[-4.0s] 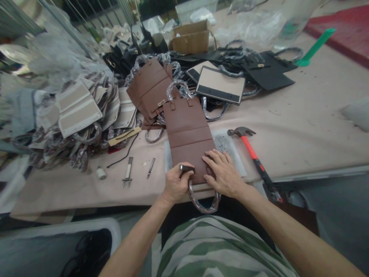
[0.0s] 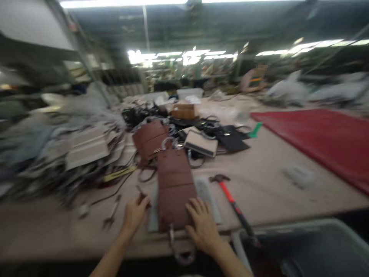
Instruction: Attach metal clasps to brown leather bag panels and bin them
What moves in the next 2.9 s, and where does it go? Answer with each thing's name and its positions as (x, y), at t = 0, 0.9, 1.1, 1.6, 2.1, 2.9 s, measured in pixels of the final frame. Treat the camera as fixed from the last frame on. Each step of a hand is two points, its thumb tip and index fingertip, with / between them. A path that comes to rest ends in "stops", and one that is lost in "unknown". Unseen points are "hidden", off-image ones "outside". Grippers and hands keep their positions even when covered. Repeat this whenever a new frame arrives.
flat metal chisel punch: (142, 193) (126, 196) (130, 198) stops
slim round metal punch: (136, 206) (136, 206) (135, 200) (164, 202) (168, 204) (173, 209)
left hand: (156, 188)/(154, 187) (137, 207)/(133, 209) (137, 204)/(134, 206) (172, 202)/(170, 206) (172, 206)/(173, 208) (176, 210)/(178, 213)
right hand: (190, 230)/(186, 208) (186, 222)/(184, 205) (186, 223)/(184, 205) (185, 223)/(184, 206) (185, 224)/(184, 206) (225, 204)/(226, 201)

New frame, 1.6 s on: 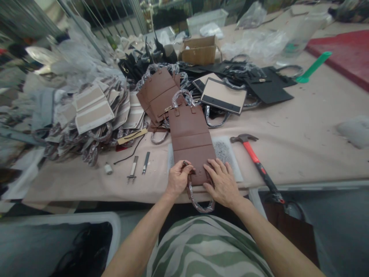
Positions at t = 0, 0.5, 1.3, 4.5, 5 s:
brown leather bag panel with handles: (192, 144) (192, 144) (192, 144) (195, 166) (324, 220)
slim round metal punch: (185, 165) (188, 166) (195, 171) hidden hidden
left hand: (193, 164)/(191, 167) (193, 167)/(193, 169) (198, 171)/(199, 173) unknown
right hand: (206, 182)/(205, 166) (206, 182)/(204, 166) (254, 166)/(255, 163) (253, 231)/(242, 211) outside

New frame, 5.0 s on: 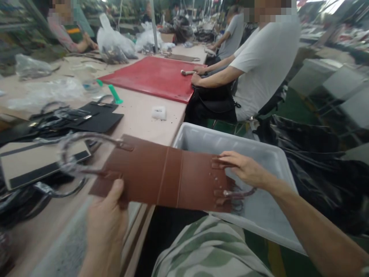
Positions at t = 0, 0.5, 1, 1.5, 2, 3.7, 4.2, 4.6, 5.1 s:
brown leather bag panel with handles: (164, 175) (214, 171) (212, 173) (213, 168) (213, 168) hidden hidden hidden hidden
left hand: (121, 178)/(116, 171) (181, 187)/(180, 183) (189, 187)/(188, 191) (188, 188)/(188, 190) (189, 187)/(189, 191) (134, 192)/(136, 189) unknown
right hand: (231, 166)/(217, 161) (224, 183)/(226, 183) (212, 185)/(213, 187) (216, 188)/(218, 188) (200, 192)/(201, 189) unknown

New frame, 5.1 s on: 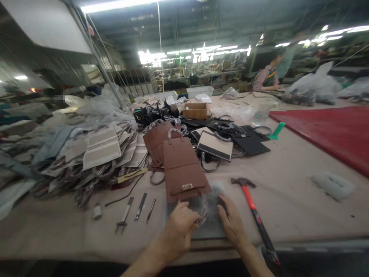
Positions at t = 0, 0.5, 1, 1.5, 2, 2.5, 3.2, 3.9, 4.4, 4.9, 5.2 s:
brown leather bag panel with handles: (183, 168) (191, 189) (191, 186) (191, 183) stops
two-pronged metal punch: (125, 215) (125, 215) (125, 215) (125, 215) (125, 215) (125, 207) (148, 203) (160, 210) (170, 213) (170, 212) (172, 210)
left hand: (193, 222)/(200, 221) (201, 276)/(210, 276) (202, 275)/(210, 276) (200, 269)/(206, 269) (150, 206)/(152, 203) (130, 206)/(124, 207) (154, 205)/(152, 202) (168, 212)/(167, 208) (179, 214)/(176, 211) stops
right hand: (219, 205)/(218, 194) (206, 221)/(206, 208) (204, 224)/(203, 205) (202, 225)/(202, 201) stops

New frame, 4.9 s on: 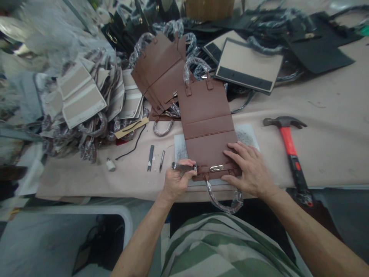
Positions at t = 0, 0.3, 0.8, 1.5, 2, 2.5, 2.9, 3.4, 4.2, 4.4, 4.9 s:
right hand: (222, 176)/(224, 153) (222, 176)/(224, 152) (221, 176)/(224, 153) (221, 177)/(224, 152) (222, 177)/(224, 153) (222, 176)/(225, 153) (222, 176)/(225, 153) (222, 176)/(224, 152) (214, 183)/(207, 175) (206, 185)/(200, 178) (206, 183)/(199, 178)

